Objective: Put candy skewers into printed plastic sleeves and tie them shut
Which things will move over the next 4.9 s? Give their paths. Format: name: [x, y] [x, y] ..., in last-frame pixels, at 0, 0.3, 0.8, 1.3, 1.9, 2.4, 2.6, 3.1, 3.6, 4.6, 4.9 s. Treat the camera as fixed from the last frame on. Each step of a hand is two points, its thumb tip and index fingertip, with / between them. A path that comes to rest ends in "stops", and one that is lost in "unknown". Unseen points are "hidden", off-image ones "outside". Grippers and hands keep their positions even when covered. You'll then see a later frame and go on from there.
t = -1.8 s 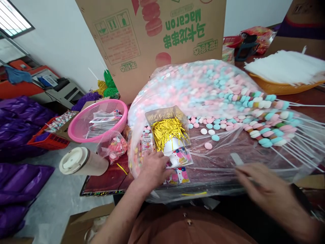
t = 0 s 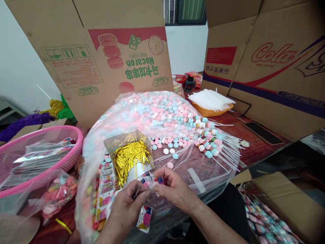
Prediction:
printed plastic sleeve: [142, 186] [140, 187] [142, 182] [146, 183] [130, 178] [131, 193] [133, 194] [127, 177] [134, 189] [137, 189] [134, 189]
pastel candy skewer: hidden hidden hidden hidden hidden [175, 179] [181, 166] [178, 171] [180, 181] [165, 185] [156, 184]
left hand: [150, 189]/[145, 198] [152, 193]/[152, 198] [151, 186]/[151, 194] [150, 178]/[153, 187] [128, 183]/[136, 187] [126, 192]/[133, 193] [127, 196]/[136, 196] [122, 183]/[125, 194] [146, 176]/[151, 182] [149, 177]/[154, 184] [148, 178]/[152, 187]
right hand: [151, 189]/[154, 185] [158, 183]/[161, 190] [159, 178]/[164, 184] [165, 169]/[164, 167] [216, 136]/[213, 138] [205, 172]/[190, 170] [207, 169]/[195, 164] [197, 173]/[189, 171] [202, 181]/[193, 181] [183, 185]/[181, 190] [171, 184]/[170, 188]

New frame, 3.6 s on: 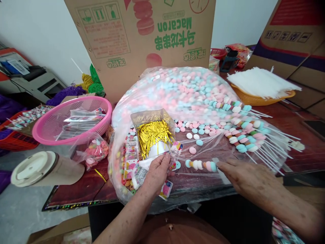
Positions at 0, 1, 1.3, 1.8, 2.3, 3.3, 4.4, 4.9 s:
printed plastic sleeve: [157, 161] [159, 162] [156, 161] [166, 163] [170, 168] [169, 169] [168, 165] [170, 164]
pastel candy skewer: [202, 165] [188, 166] [179, 162] [222, 156] [241, 158] [217, 169] [207, 175] [198, 173]
left hand: [171, 153]/[173, 159] [172, 154]/[175, 162] [171, 155]/[174, 164] [167, 170]/[176, 165] [166, 173]/[175, 165] [163, 167]/[171, 166] [171, 161]/[163, 172] [170, 162]/[170, 166]
right hand: [231, 171]/[218, 169] [210, 169]/[205, 174] [196, 166]/[194, 169] [269, 167]/[249, 158] [285, 177]/[272, 159] [269, 180]/[244, 170] [254, 185]/[234, 179] [232, 184]/[217, 181]

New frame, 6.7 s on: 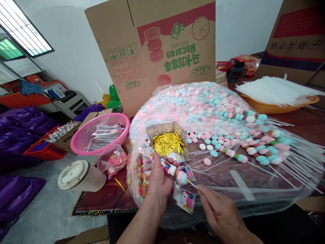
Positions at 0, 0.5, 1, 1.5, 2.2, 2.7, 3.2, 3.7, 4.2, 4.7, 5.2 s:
printed plastic sleeve: [172, 170] [173, 170] [172, 173] [171, 173] [173, 171] [172, 160] [181, 180] [175, 186] [167, 191] [185, 205] [156, 195]
pastel candy skewer: [174, 171] [174, 171] [173, 173] [173, 174] [174, 173] [173, 160] [183, 180] [175, 186] [167, 191] [185, 205] [156, 195]
left hand: [157, 152]/[165, 157] [160, 150]/[165, 151] [165, 153]/[175, 164] [155, 150]/[163, 152] [164, 155]/[176, 166] [187, 173]/[193, 174] [189, 188]/[187, 182] [188, 179]/[187, 179] [177, 173]/[181, 181] [186, 204]/[188, 202] [161, 177]/[160, 178]
right hand: [204, 195]/[196, 187] [195, 190]/[197, 206] [199, 197]/[191, 191] [200, 193]/[196, 201] [188, 194]/[189, 207] [186, 178]/[184, 186] [196, 177]/[197, 186] [183, 176]/[184, 181] [191, 161]/[185, 158] [192, 205]/[200, 220] [182, 159]/[183, 162]

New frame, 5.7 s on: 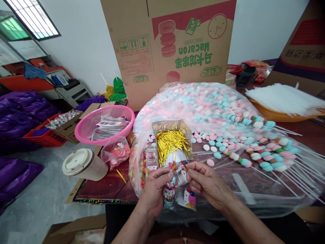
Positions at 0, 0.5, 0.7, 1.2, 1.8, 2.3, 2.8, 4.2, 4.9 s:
printed plastic sleeve: [170, 190] [175, 190] [178, 195] [179, 196] [181, 204] [188, 190] [176, 181] hidden hidden
pastel candy skewer: [170, 190] [175, 190] [178, 195] [179, 196] [181, 202] [188, 187] [177, 180] hidden hidden
gold twist tie: [183, 167] [200, 169] [182, 177] [182, 181] [186, 181] [189, 174] hidden hidden hidden
printed plastic sleeve: hidden hidden hidden hidden hidden hidden hidden [182, 172] [178, 159]
left hand: [176, 174]/[173, 170] [182, 174]/[179, 173] [185, 179]/[185, 177] [183, 183]/[184, 189] [186, 181]/[182, 183] [189, 177]/[185, 174] [159, 168]/[174, 166] [181, 182]/[178, 181] [179, 162]/[181, 154]
right hand: [185, 169]/[187, 172] [201, 176]/[202, 184] [184, 178]/[191, 190] [182, 185]/[184, 189] [186, 182]/[189, 191] [195, 179]/[190, 187] [185, 176]/[190, 189] unknown

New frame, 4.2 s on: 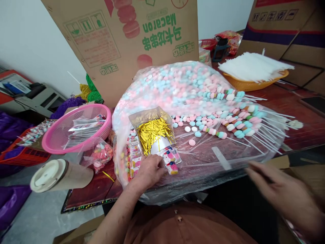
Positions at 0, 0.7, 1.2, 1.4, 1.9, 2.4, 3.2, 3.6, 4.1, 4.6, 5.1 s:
printed plastic sleeve: [165, 159] [156, 149] [157, 144] [157, 145] [158, 144] [156, 146] [156, 153] [159, 149] [156, 141] [160, 143] [163, 141]
pastel candy skewer: [215, 132] [215, 132] [215, 132] [215, 132] [215, 132] [215, 132] [192, 153] [190, 152] [173, 151] [161, 144] [163, 142]
left hand: [165, 168]/[162, 168] [158, 151]/[160, 143] [158, 148]/[155, 139] [153, 146]/[153, 149] [156, 143]/[154, 139] [146, 148]/[149, 154] [148, 148]/[151, 152] [152, 145]/[153, 150] [122, 132]/[142, 124] [173, 143]/[182, 150] [179, 153]/[186, 163]

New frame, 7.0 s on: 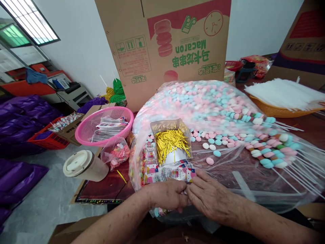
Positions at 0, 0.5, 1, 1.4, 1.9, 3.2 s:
printed plastic sleeve: [167, 209] [151, 185] [159, 181] [169, 191] [172, 193] [176, 207]
pastel candy skewer: [167, 209] [151, 185] [159, 181] [169, 190] [172, 192] [176, 205]
gold twist tie: hidden [180, 151] [173, 152] [175, 166] [178, 170] [181, 186]
left hand: [194, 205]/[191, 212] [159, 172]/[161, 175] [165, 167]/[166, 167] [173, 171]/[176, 174] [181, 175]/[181, 174] [183, 191]/[183, 183]
right hand: [194, 196]/[187, 195] [179, 159]/[180, 164] [177, 153]/[172, 154] [179, 171]/[174, 158] [182, 165]/[177, 179] [181, 194]/[176, 198]

